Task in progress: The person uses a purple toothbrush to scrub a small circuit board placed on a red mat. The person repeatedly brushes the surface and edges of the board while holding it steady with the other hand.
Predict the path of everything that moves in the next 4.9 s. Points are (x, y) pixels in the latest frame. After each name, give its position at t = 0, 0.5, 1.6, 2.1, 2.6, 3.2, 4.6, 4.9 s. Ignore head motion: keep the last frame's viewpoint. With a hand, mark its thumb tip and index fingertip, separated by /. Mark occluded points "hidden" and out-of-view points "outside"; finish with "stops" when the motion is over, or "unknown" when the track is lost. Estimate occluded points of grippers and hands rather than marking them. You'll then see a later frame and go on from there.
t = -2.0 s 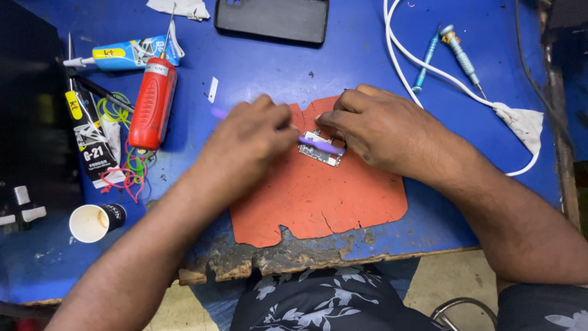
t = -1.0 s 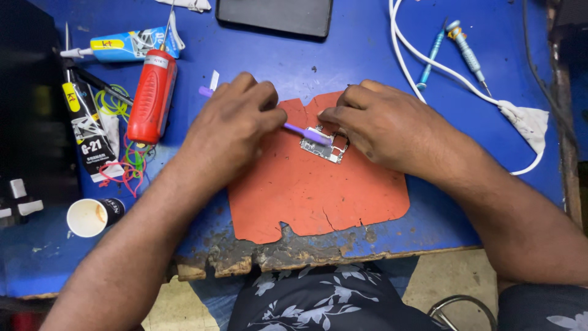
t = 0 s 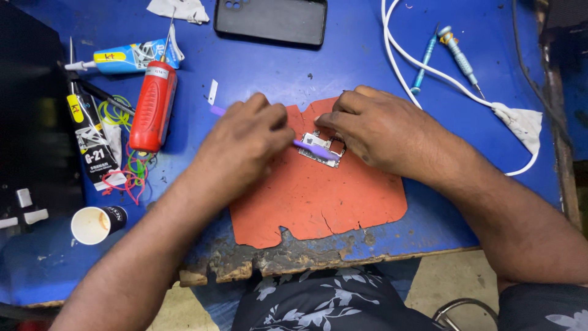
purple toothbrush: (298, 143) (284, 133) (281, 134) (306, 144) (290, 134) (285, 135) (305, 149) (303, 144)
left hand: (268, 143)/(280, 135) (261, 144)/(276, 134) (263, 148)/(274, 138) (272, 154)/(289, 137) (268, 144)/(281, 135) (265, 146)/(278, 136) (269, 157)/(284, 142) (272, 148)/(285, 137)

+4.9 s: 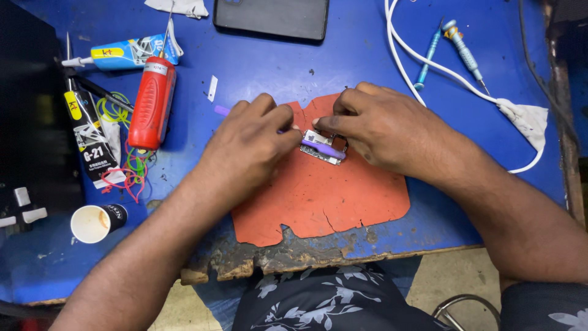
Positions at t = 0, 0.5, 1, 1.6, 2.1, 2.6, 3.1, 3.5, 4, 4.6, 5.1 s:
purple toothbrush: (305, 142) (290, 128) (294, 131) (289, 122) (307, 135) (292, 129) (292, 134) (293, 134) (293, 138) (294, 142) (300, 143)
left hand: (273, 145)/(286, 134) (272, 139)/(282, 132) (272, 139)/(283, 130) (270, 133)/(279, 125) (273, 140)/(288, 131) (272, 139)/(284, 131) (271, 142)/(281, 134) stops

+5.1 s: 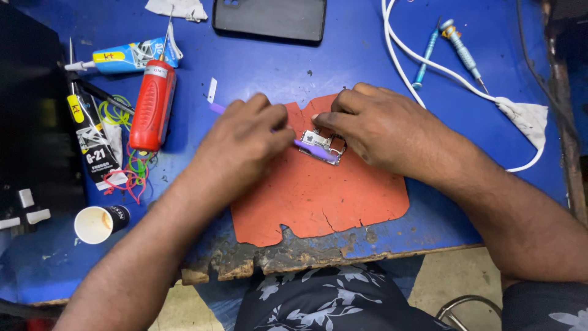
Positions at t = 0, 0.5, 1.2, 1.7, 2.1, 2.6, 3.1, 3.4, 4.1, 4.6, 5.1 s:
purple toothbrush: (299, 143) (280, 130) (289, 131) (286, 131) (290, 130) (288, 134) (301, 142) (295, 143) (280, 131) (298, 141) (301, 142)

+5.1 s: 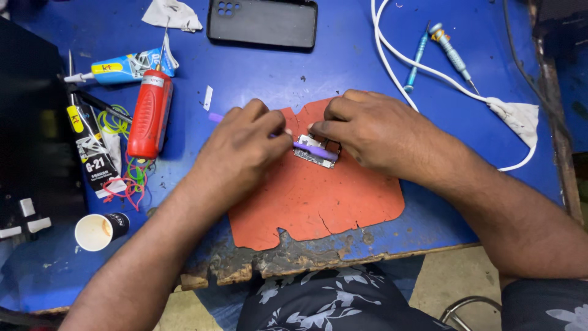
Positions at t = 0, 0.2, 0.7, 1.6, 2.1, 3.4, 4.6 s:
purple toothbrush: (297, 145) (277, 129) (286, 137) (297, 141) (297, 136) (286, 143) (290, 147)

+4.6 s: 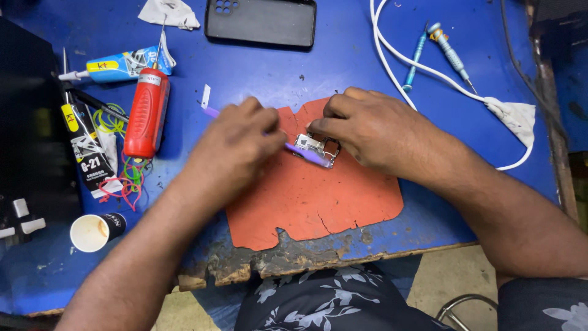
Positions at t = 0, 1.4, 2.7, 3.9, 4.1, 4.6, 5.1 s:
purple toothbrush: (289, 147) (290, 138) (273, 133) (278, 137) (295, 150) (298, 148) (274, 137)

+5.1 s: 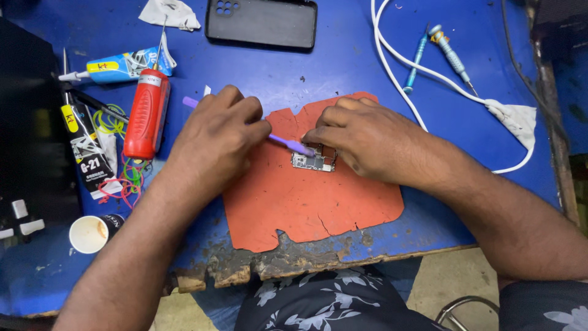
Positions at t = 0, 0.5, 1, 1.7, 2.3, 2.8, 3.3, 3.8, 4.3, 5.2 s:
purple toothbrush: (275, 139) (291, 153) (285, 147) (279, 147) (277, 147) (287, 154) (274, 146) (288, 155) (280, 148) (276, 140)

